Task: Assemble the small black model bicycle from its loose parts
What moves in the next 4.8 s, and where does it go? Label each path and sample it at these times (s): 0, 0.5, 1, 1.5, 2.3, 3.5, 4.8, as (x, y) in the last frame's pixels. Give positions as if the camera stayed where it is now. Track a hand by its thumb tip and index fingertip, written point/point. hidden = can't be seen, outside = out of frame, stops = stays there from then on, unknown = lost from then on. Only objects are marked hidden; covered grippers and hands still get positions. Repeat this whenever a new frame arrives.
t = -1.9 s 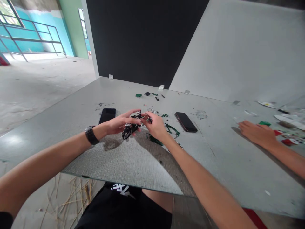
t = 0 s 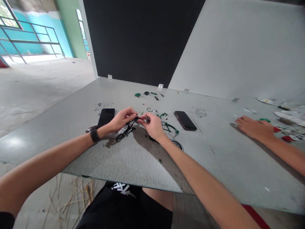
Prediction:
right hand: (136, 119)/(139, 119) (137, 120)/(139, 119) (137, 120)/(140, 121) (145, 111)/(145, 114) (146, 130)/(140, 131) (145, 131)/(139, 133) (144, 117)/(141, 117)

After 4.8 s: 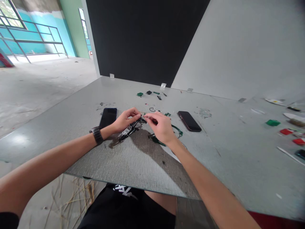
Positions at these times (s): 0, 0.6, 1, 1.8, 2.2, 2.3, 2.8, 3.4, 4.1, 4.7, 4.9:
right hand: (147, 118)/(143, 118) (147, 120)/(144, 118) (148, 117)/(147, 117) (148, 119)/(150, 116) (148, 118)/(151, 117) (149, 118)/(151, 116) (148, 119)/(151, 119) (148, 116)/(151, 122) (150, 120)/(146, 120) (150, 116)/(147, 115) (148, 116)/(147, 116)

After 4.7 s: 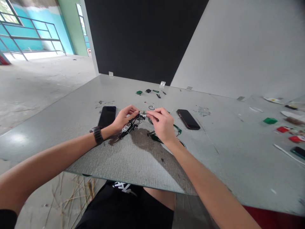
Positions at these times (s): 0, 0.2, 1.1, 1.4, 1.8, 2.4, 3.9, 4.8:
right hand: (149, 114)/(146, 113) (147, 114)/(147, 114) (147, 113)/(148, 117) (149, 115)/(148, 116) (151, 114)/(150, 114) (149, 115)/(146, 116) (146, 117)/(146, 120) (146, 118)/(148, 120)

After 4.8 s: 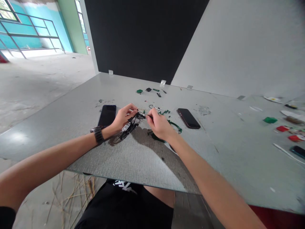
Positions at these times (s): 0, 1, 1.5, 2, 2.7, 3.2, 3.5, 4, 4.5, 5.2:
small black model bicycle: (133, 123) (133, 123) (133, 123) (134, 123) (136, 121) (142, 119) (142, 120) (141, 121) (141, 124) (143, 119)
small screwdriver: (147, 115) (146, 115) (150, 114) (150, 117) (151, 115) (154, 112) (154, 112) (152, 113) (151, 114) (164, 109)
left hand: (137, 111)/(136, 113) (139, 111)/(138, 112) (139, 111)/(138, 112) (139, 110)/(138, 112) (139, 108)/(137, 107) (143, 114)/(145, 114) (143, 114)/(145, 115) (143, 114)/(145, 116) (141, 114)/(145, 117) (141, 111)/(144, 113)
right hand: (147, 117)/(149, 119) (147, 111)/(151, 119) (144, 117)/(152, 119) (144, 117)/(153, 120) (147, 115)/(157, 119) (153, 112)/(159, 119) (151, 114)/(161, 119) (150, 114)/(151, 117) (149, 115)/(149, 116) (150, 113)/(163, 116)

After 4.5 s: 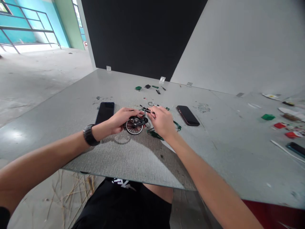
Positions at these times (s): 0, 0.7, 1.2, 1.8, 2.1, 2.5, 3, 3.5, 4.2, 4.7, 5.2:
small screwdriver: (150, 111) (164, 105) (166, 106) (168, 106) (167, 106) (168, 106) (167, 106) (166, 105) (163, 105) (163, 105) (151, 111)
left hand: (140, 111)/(143, 114) (140, 108)/(143, 110) (139, 107)/(143, 109) (139, 107)/(141, 103) (138, 105)/(139, 106) (138, 106)/(145, 102) (137, 108)/(143, 106) (137, 108)/(145, 104) (138, 115)/(146, 101) (138, 113)/(144, 106) (141, 115)/(145, 108)
right hand: (148, 112)/(148, 113) (149, 109)/(162, 113) (150, 110)/(163, 112) (151, 109)/(163, 112) (150, 109)/(162, 112) (150, 109)/(162, 112) (149, 111)/(162, 113) (149, 110)/(161, 112) (150, 109)/(159, 112) (156, 105)/(158, 114) (140, 119)/(150, 118)

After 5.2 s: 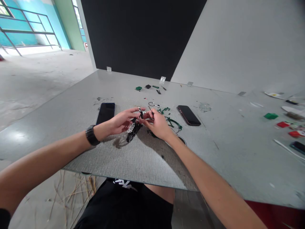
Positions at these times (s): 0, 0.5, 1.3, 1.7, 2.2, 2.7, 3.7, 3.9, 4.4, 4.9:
right hand: (140, 119)/(150, 118) (141, 119)/(151, 118) (146, 114)/(154, 117) (149, 117)/(150, 124) (149, 119)/(151, 125) (151, 115)/(149, 125) (149, 114)/(150, 120) stops

